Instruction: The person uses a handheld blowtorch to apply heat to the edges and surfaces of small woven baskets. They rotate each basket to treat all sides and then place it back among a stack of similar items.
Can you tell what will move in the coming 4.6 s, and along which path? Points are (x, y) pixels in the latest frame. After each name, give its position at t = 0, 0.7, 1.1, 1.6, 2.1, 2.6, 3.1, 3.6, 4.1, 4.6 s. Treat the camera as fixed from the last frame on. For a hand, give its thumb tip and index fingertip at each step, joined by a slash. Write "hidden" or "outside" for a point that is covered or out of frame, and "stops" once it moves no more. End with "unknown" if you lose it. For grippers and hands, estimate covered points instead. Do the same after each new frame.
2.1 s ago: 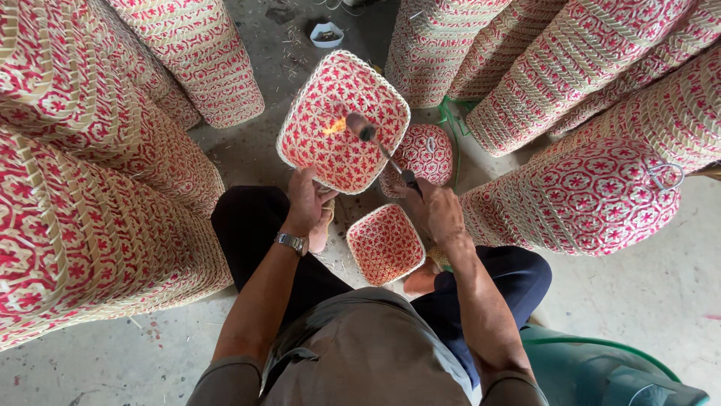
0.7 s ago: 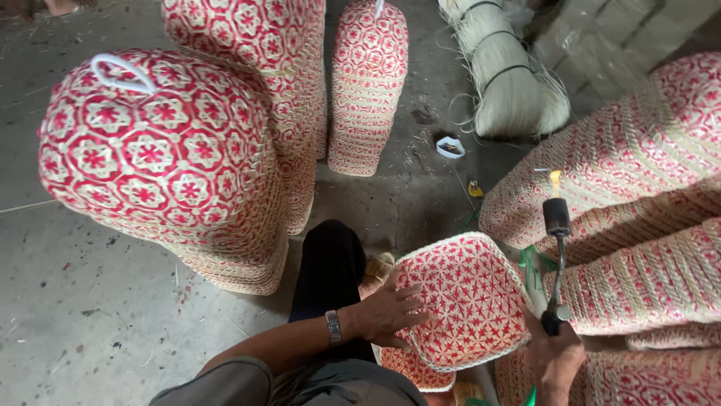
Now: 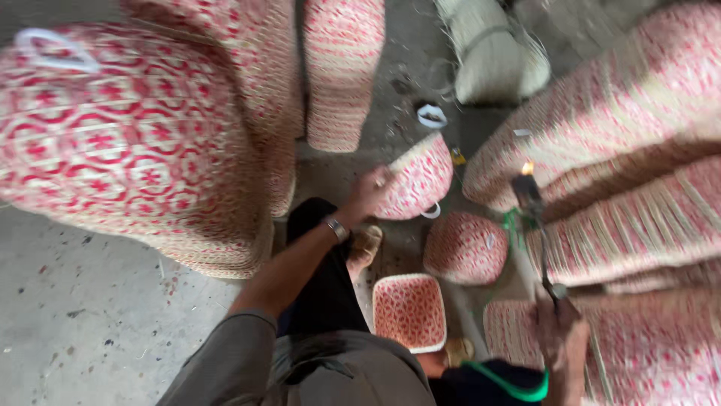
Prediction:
gas blowtorch with green hose: (542, 242) (538, 241) (536, 253) (528, 251) (520, 258) (513, 246) (504, 249) (499, 257) (503, 257) (521, 237)
red and cream woven basket: (415, 180) (425, 176) (415, 165) (421, 157) (412, 142) (410, 146) (424, 130) (413, 129) (423, 146) (425, 172)
left hand: (397, 178)/(395, 179) (391, 142)/(383, 159) (370, 121)/(389, 130) (368, 124)/(398, 122) (358, 127)/(387, 121) (358, 125)/(388, 124) (363, 135)/(394, 134) (350, 123)/(369, 115) (378, 118)/(382, 137) (399, 149)/(385, 167)
right hand: (542, 291)/(537, 306) (544, 298)/(543, 289) (548, 308)/(548, 314) (540, 307)/(542, 323) (533, 311)/(530, 319) (530, 303)/(525, 313) (505, 298)/(512, 315) (510, 311)/(504, 315) (517, 313)/(511, 323) (527, 284)/(534, 296)

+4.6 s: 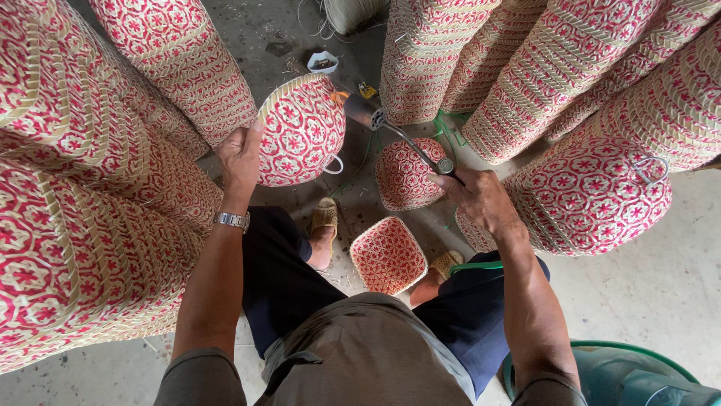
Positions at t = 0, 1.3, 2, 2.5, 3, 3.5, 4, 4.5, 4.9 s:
gas blowtorch with green hose: (410, 141) (382, 188) (403, 170) (381, 186) (420, 162) (425, 142) (399, 157) (398, 156) (425, 154)
red and cream woven basket: (299, 130) (280, 108) (266, 104) (266, 98) (273, 100) (287, 119) (297, 132) (295, 123) (295, 132)
left hand: (258, 122)/(258, 148) (242, 124)/(256, 110) (223, 128)/(236, 109) (225, 127)/(237, 114) (205, 116)/(222, 101) (214, 117)/(226, 113) (246, 119)/(260, 123) (247, 115)/(258, 125) (247, 119)/(261, 129)
right hand: (435, 180)/(450, 186) (419, 222)/(427, 214) (429, 212)/(439, 214) (406, 220)/(421, 222) (449, 204)/(455, 224) (458, 186)/(466, 208) (440, 194)/(455, 211) (435, 195)/(439, 199) (452, 193)/(442, 180)

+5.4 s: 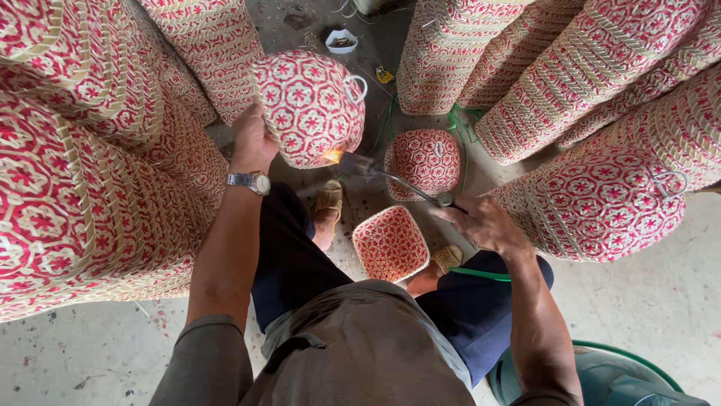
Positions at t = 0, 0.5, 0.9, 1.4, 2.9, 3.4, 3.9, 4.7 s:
gas blowtorch with green hose: (403, 183) (451, 134) (453, 118) (436, 123) (421, 145) (420, 140) (422, 129) (454, 125)
red and cream woven basket: (309, 107) (322, 107) outside outside outside outside outside hidden
red and cream woven basket: (391, 244) (391, 244) (391, 244) (391, 244) (391, 244) (391, 244) (391, 244) (375, 243)
left hand: (252, 96)/(267, 95) (287, 100)/(291, 100) (250, 6)/outside outside outside unknown
right hand: (443, 213)/(444, 210) (471, 178)/(478, 197) (469, 160)/(472, 185) (458, 165)/(455, 163) (444, 181)/(439, 179) (442, 182)/(435, 182) (436, 161)/(439, 176) (455, 155)/(464, 158)

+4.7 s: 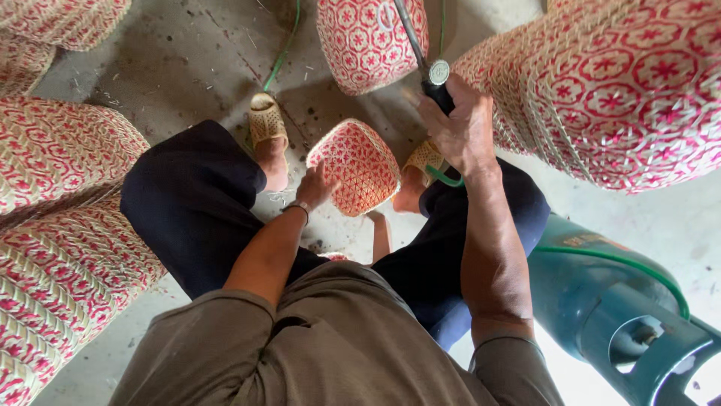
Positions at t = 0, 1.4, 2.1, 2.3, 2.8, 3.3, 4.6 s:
gas blowtorch with green hose: (410, 34) hidden (324, 124) (319, 135) (325, 129) (336, 134) (317, 165)
red and cream woven basket: (354, 167) (316, 131) (154, 71) (141, 108) (125, 127) (87, 98) (47, 36)
left hand: (342, 182)/(324, 159) (305, 122)/(306, 117) (84, 38)/(104, 64) outside/(41, 99) outside/(0, 119) outside outside/(6, 34)

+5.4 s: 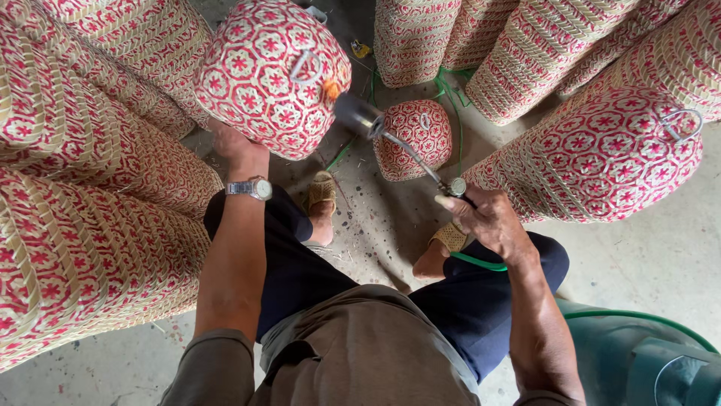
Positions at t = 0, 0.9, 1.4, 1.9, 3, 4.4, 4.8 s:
gas blowtorch with green hose: (408, 150) (404, 133) (402, 135) (390, 166) (435, 140) (441, 136) (418, 134)
red and cream woven basket: (274, 79) (298, 98) (308, 127) (299, 124) (300, 120) (298, 138) (306, 143)
left hand: (209, 112)/(226, 92) (252, 95)/(245, 76) (260, 106)/(271, 102) (230, 110)/(234, 113) (230, 105)/(238, 96) (241, 109)/(249, 100) (280, 119)/(288, 115)
right hand: (443, 206)/(457, 212) (445, 187)/(458, 195) (432, 183)/(452, 192) (434, 205)/(449, 211) (469, 179)/(476, 200) (478, 176)/(491, 198) (476, 189)/(456, 171)

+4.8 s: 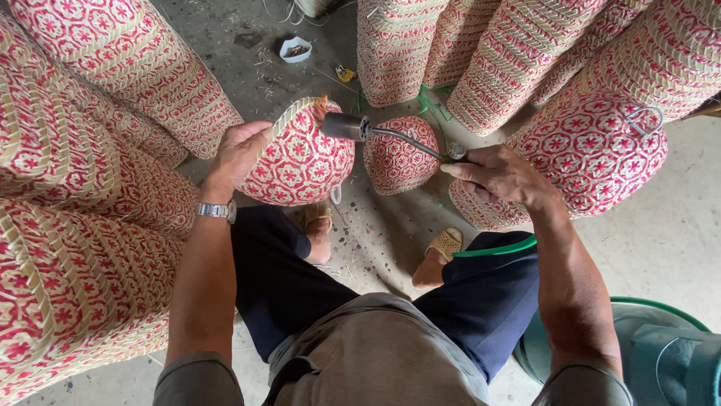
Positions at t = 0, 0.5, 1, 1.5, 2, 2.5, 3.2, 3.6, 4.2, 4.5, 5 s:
gas blowtorch with green hose: (403, 136) (399, 146) (420, 133) (383, 150) (392, 169) (412, 142) (412, 128) (410, 124) (402, 108) (414, 95) (418, 114)
red and cream woven basket: (297, 153) (303, 137) (300, 135) (299, 123) (270, 110) (275, 105) (296, 131) (280, 113) (329, 134) (352, 152) (369, 196)
left hand: (271, 131)/(278, 128) (267, 123)/(272, 114) (254, 126)/(262, 117) (270, 126)/(271, 115) (234, 129)/(238, 125) (220, 118)/(227, 109) (284, 143)/(285, 131) (300, 169)/(310, 160) (361, 194)/(368, 178) (391, 200)/(380, 168) (324, 191)/(324, 189)
right hand: (462, 184)/(442, 168) (447, 179)/(461, 183) (452, 172)/(455, 169) (424, 181)/(438, 176) (433, 197)/(451, 202) (444, 185)/(456, 203) (456, 177)/(444, 164) (447, 166)/(447, 158) (394, 163)/(416, 171) (414, 157)/(427, 163) (431, 164)/(442, 158)

